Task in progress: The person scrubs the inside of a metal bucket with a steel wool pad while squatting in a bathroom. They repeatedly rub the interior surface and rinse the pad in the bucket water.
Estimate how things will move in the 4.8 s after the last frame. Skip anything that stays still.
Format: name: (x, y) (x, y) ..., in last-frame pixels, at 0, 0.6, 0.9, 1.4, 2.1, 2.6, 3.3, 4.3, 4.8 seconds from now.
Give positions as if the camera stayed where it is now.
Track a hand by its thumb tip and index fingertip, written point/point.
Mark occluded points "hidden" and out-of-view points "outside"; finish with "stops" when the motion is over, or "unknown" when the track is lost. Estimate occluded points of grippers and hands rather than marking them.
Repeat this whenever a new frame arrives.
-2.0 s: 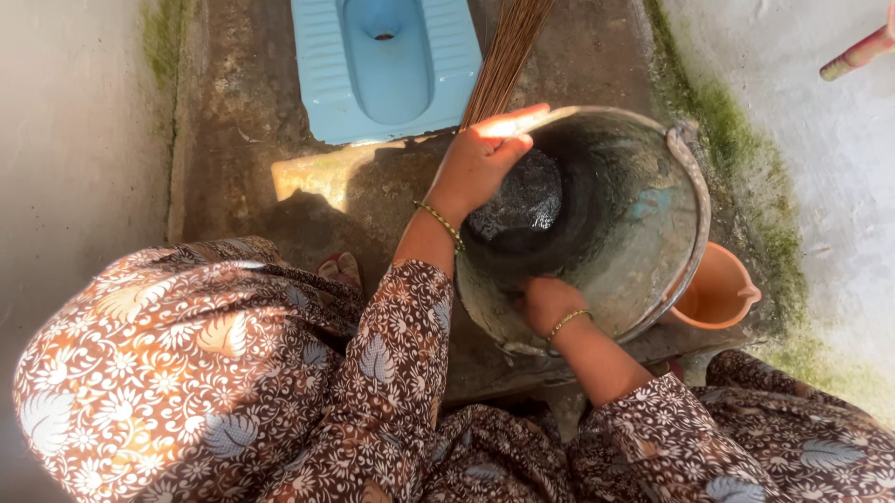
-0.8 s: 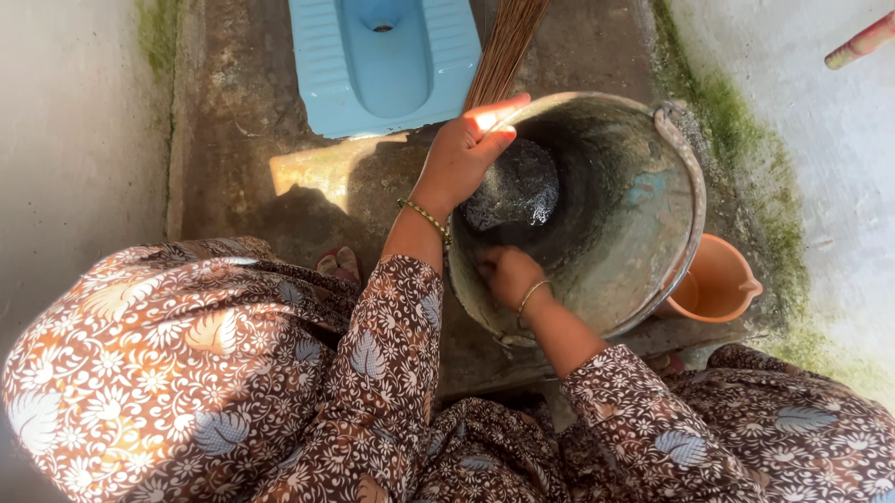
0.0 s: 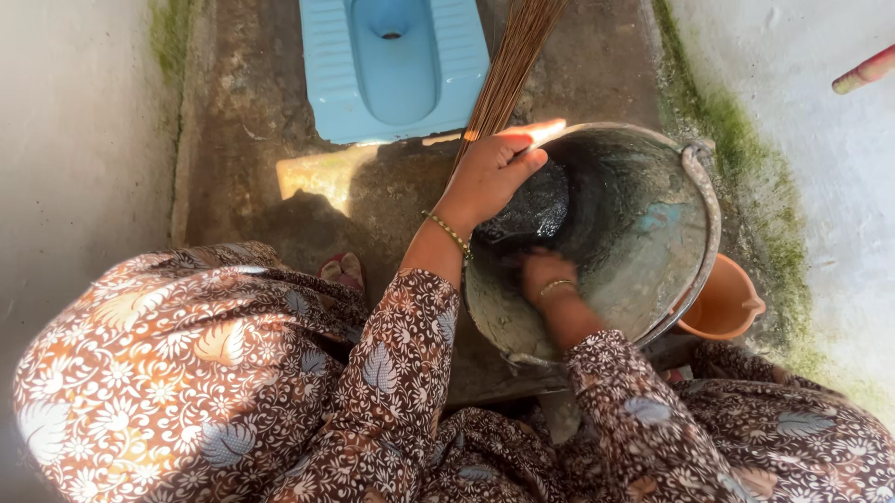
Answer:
steel wool pad: (515, 261) (491, 256) hidden hidden hidden hidden hidden hidden hidden
left hand: (542, 162)/(535, 165) (532, 164)/(537, 138) (542, 166)/(534, 168) (534, 165)/(541, 139) (530, 166)/(536, 144) (515, 160)/(525, 131) stops
right hand: (523, 272)/(514, 259) (499, 265)/(491, 258) (548, 271)/(552, 267) (558, 281)/(559, 275) (508, 283)/(512, 278) (530, 287)/(535, 281) (521, 301)/(523, 292) (546, 309)/(553, 308) (564, 303)/(558, 294)

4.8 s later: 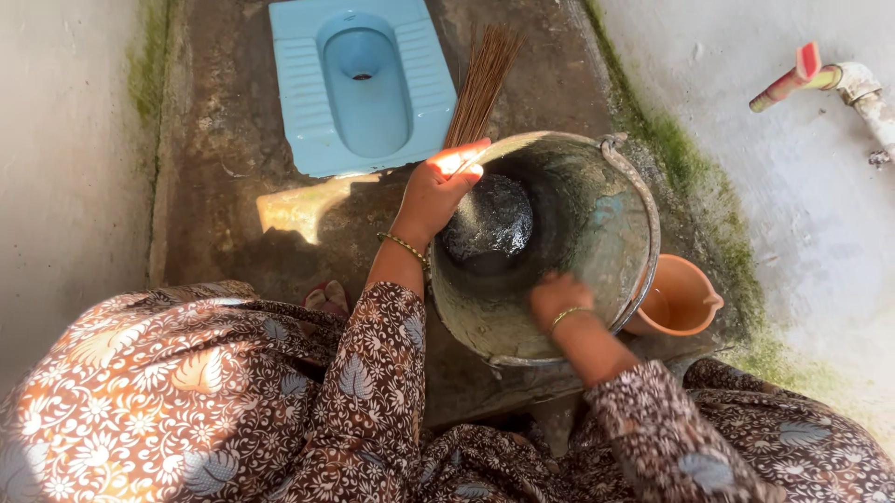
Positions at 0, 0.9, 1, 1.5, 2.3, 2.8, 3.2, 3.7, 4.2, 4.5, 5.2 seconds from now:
gray metal bucket: (543, 247) (560, 233) (557, 227) (534, 224) (542, 250) (547, 253) (545, 247) (536, 245) (535, 244) (537, 249) (536, 237)
steel wool pad: hidden (503, 327) (508, 324) (487, 308) (461, 289) (455, 264) (459, 273) (464, 285) (469, 300) (467, 307) (461, 323)
left hand: (478, 177)/(489, 144) (507, 125)/(496, 129) (501, 117)/(489, 114) (442, 185)/(450, 145) (460, 199)/(479, 159) (474, 202)/(496, 164) (463, 192)/(470, 181) (451, 195)/(452, 188) (452, 192)/(451, 192) (456, 193)/(460, 193) (446, 188)/(436, 185)
right hand: (540, 308)/(534, 300) (510, 366)/(505, 319) (518, 353)/(510, 318) (452, 310)/(457, 279) (466, 292)/(452, 280) (457, 266)/(451, 261) (512, 292)/(514, 288) (497, 297)/(491, 291) (478, 303)/(464, 290) (474, 304)/(473, 298) (466, 335)/(454, 316)

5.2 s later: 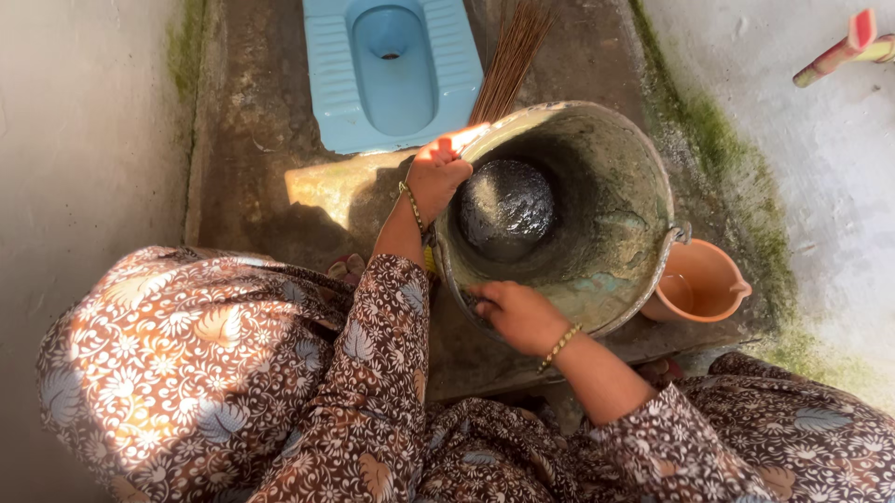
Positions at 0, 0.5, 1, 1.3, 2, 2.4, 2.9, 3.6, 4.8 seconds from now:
gray metal bucket: (554, 221) (558, 227) (564, 230) (565, 233) (565, 227) (565, 237) (564, 238) (559, 224) (556, 230)
steel wool pad: (475, 303) (473, 272) (472, 249) (471, 237) (477, 262) (473, 250) (472, 257) (470, 271) (460, 218)
left hand: (466, 170)/(455, 167) (478, 173)/(481, 175) (490, 176)/(511, 142) (491, 178)/(509, 140) (481, 173)/(484, 165) (495, 175)/(507, 163) (487, 176)/(485, 186) (476, 170)/(477, 153) (467, 180)/(475, 148)
right hand: (480, 314)/(468, 296) (516, 293)/(513, 283) (541, 259)/(545, 256) (474, 238)/(470, 228) (484, 266)/(473, 255) (471, 264)/(466, 257) (500, 296)/(499, 293) (473, 276)/(464, 256) (463, 208)/(458, 199)

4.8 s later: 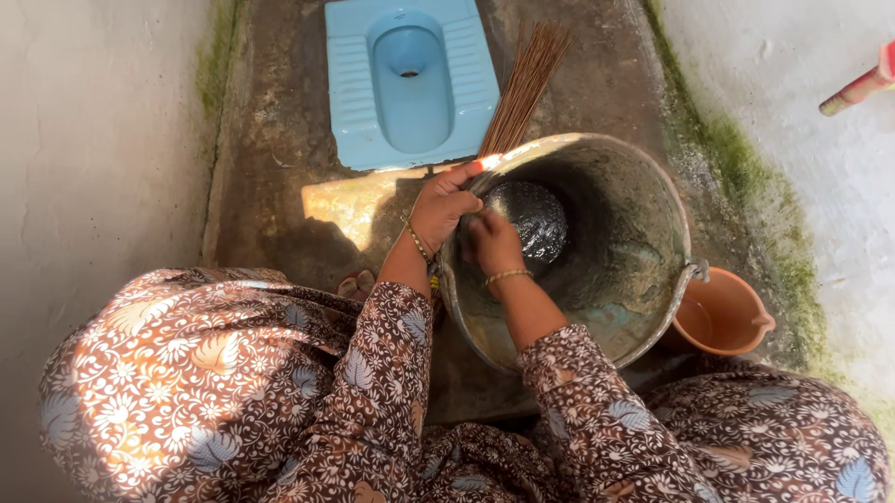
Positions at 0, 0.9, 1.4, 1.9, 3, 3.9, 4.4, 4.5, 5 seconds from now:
steel wool pad: (470, 235) (540, 246) (481, 235) (482, 225) hidden (485, 322) (487, 289) (500, 279) (478, 299)
left hand: (476, 200)/(484, 168) (486, 204)/(505, 167) (494, 202)/(514, 169) (485, 201)/(495, 182) (495, 195)/(495, 199) (435, 148)/(474, 144) (507, 174)/(480, 157) (533, 184)/(524, 164) (498, 198)/(491, 184)
right hand: (474, 225)/(469, 216) (543, 272)/(545, 265) (476, 254)/(472, 245) (472, 241)/(469, 237) (532, 306)/(528, 303) (478, 333)/(480, 305) (466, 289)/(478, 264) (479, 286)/(490, 263) (482, 303)/(478, 285)

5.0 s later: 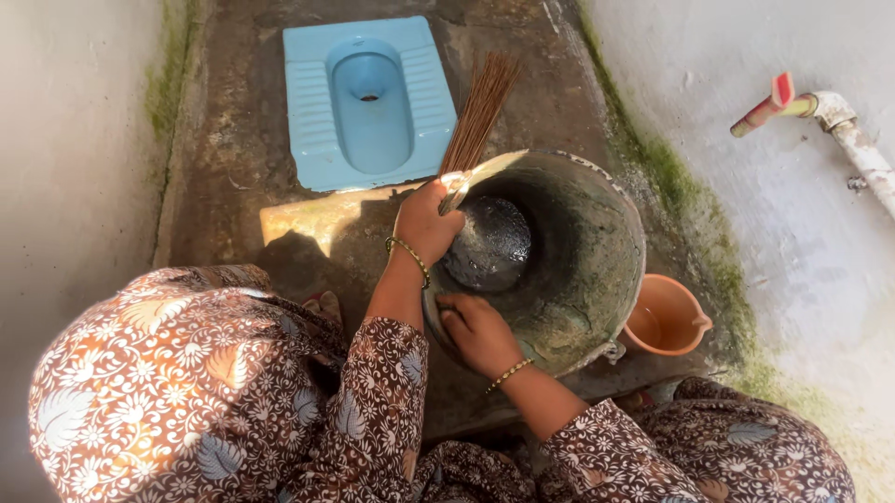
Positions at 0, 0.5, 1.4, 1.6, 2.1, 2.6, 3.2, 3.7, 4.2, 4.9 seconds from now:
gray metal bucket: (534, 264) (527, 285) (543, 251) (543, 259) (531, 261) (525, 273) (529, 264) (532, 264) (527, 256) (520, 262)
steel wool pad: (446, 310) hidden hidden (460, 284) (476, 342) (478, 311) (473, 294) (463, 284) (463, 292) (464, 310)
left hand: (460, 210)/(453, 196) (477, 225)/(497, 175) (487, 203)/(484, 165) (484, 205)/(480, 156) (468, 203)/(458, 175) (472, 218)/(461, 205) (489, 201)/(480, 181) (495, 201)/(480, 189) (486, 193)/(482, 158) (465, 196)/(467, 159)
right hand: (450, 313)/(445, 297) (511, 352)/(494, 334) (489, 269)/(490, 270) (465, 286)/(453, 275) (486, 354)/(473, 339) (478, 315)/(469, 310) (476, 300)/(467, 293) (465, 286)/(458, 277) (464, 300)/(455, 288) (470, 314)/(460, 305)

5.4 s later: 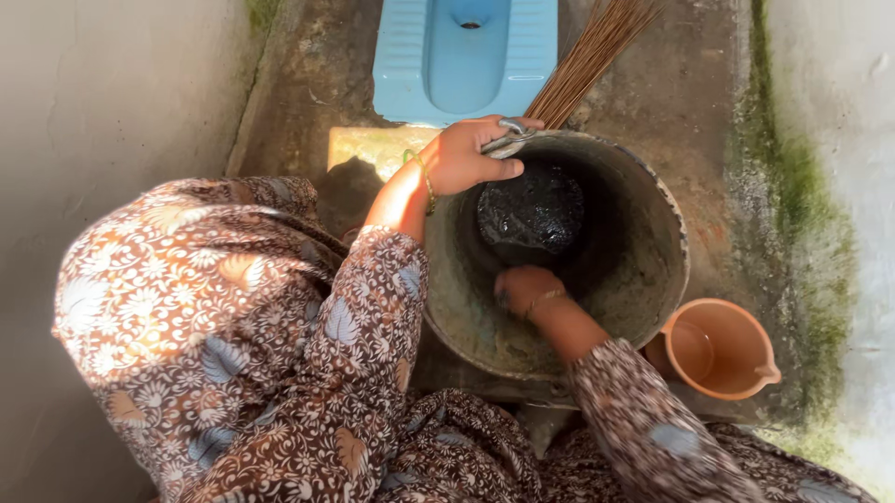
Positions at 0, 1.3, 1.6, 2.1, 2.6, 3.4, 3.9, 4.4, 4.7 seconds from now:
gray metal bucket: (552, 254) (569, 255) (582, 277) (577, 279) (574, 262) (580, 254) (580, 255) (584, 261) (593, 249)
steel wool pad: (503, 295) hidden (508, 335) (498, 312) (497, 286) (495, 247) (496, 264) (520, 321) (496, 308)
left hand: (517, 171)/(535, 128) (572, 180)/(587, 131) (608, 205)/(634, 159) (587, 205)/(618, 157) (581, 195)/(610, 147) (560, 182)/(578, 147) (568, 181)/(587, 136) (592, 178)/(615, 132) (590, 159)/(580, 95)
right hand: (509, 306)/(502, 296) (583, 319)/(577, 320) (517, 344)/(505, 334) (506, 318)/(498, 301) (537, 263)/(539, 267) (488, 250)/(487, 237) (490, 266)/(489, 253) (518, 325)/(515, 310) (481, 343)/(491, 303)

